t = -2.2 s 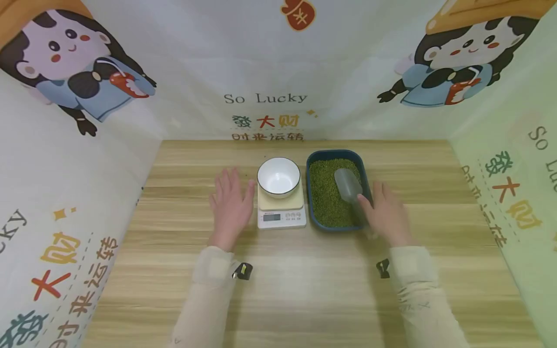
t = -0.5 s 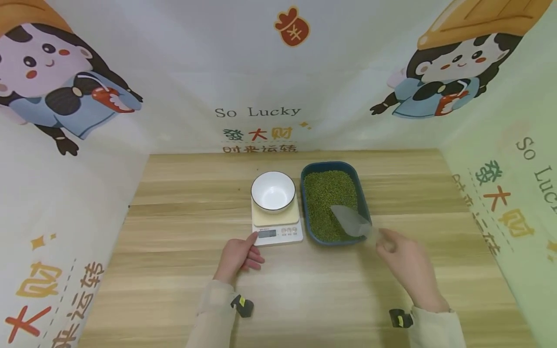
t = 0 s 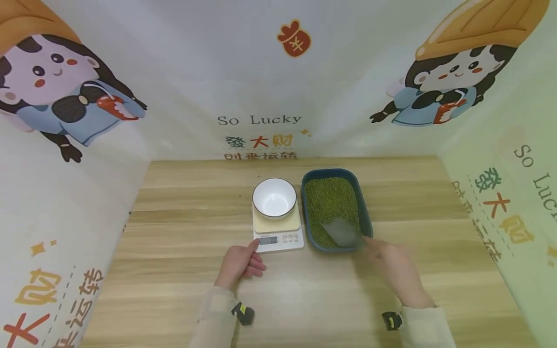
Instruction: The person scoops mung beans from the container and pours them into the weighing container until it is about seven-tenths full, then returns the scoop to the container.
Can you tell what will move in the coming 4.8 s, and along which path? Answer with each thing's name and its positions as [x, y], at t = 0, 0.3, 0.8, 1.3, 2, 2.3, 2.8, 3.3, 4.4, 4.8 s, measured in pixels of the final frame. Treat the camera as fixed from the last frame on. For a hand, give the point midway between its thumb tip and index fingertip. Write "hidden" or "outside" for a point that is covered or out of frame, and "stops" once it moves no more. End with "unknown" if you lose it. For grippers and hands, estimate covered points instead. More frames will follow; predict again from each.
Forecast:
clear plastic scoop: [346, 235] [337, 227] [329, 215] [326, 210] [325, 209] [326, 210] [327, 209] [327, 206] [333, 194] [335, 194]
right hand: [353, 239] [338, 230] [327, 219] [324, 220] [324, 219] [325, 218] [326, 218] [327, 216] [331, 214] [332, 214]

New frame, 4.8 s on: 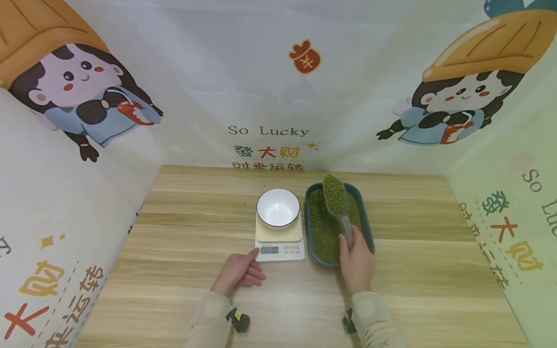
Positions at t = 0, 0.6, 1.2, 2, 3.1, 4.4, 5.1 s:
clear plastic scoop: [339, 206] [339, 205] [336, 214] [331, 209] [300, 213] [303, 216] [304, 216]
right hand: [335, 226] [335, 226] [335, 233] [333, 225] [309, 223] stops

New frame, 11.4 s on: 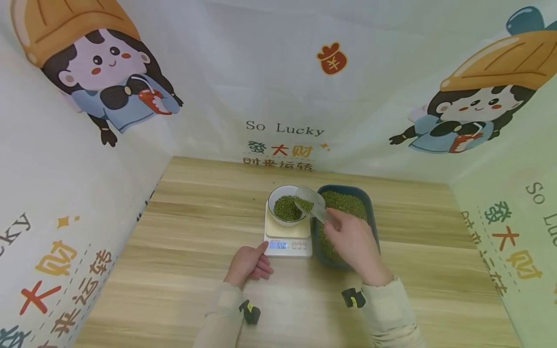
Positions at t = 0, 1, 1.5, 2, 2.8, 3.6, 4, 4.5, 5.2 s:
clear plastic scoop: [313, 204] [314, 206] [314, 206] [319, 199] [361, 236] [349, 245] [341, 225] [337, 220] [336, 218]
right hand: [317, 212] [316, 213] [316, 214] [324, 208] [366, 230] [356, 235] [346, 222] [336, 227] [331, 231]

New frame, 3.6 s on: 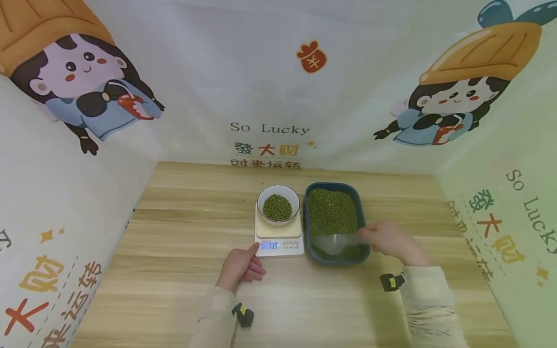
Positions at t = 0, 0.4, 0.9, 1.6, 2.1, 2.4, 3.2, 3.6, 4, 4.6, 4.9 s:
clear plastic scoop: [339, 242] [330, 222] [326, 218] [325, 216] [325, 218] [326, 217] [329, 209] [330, 207] [331, 205] [335, 205] [338, 202]
right hand: [345, 231] [335, 219] [326, 225] [321, 228] [322, 227] [323, 227] [326, 225] [327, 224] [328, 224] [330, 222] [333, 219]

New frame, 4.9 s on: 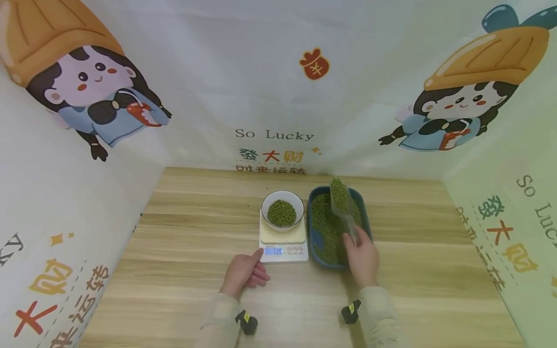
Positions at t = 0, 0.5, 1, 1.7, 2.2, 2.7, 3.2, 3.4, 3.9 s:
clear plastic scoop: [343, 207] [353, 205] [345, 204] [331, 211] [329, 207] [322, 208] [316, 208] stops
right hand: [338, 225] [345, 225] [339, 225] [329, 227] [328, 224] [326, 224] [321, 225] stops

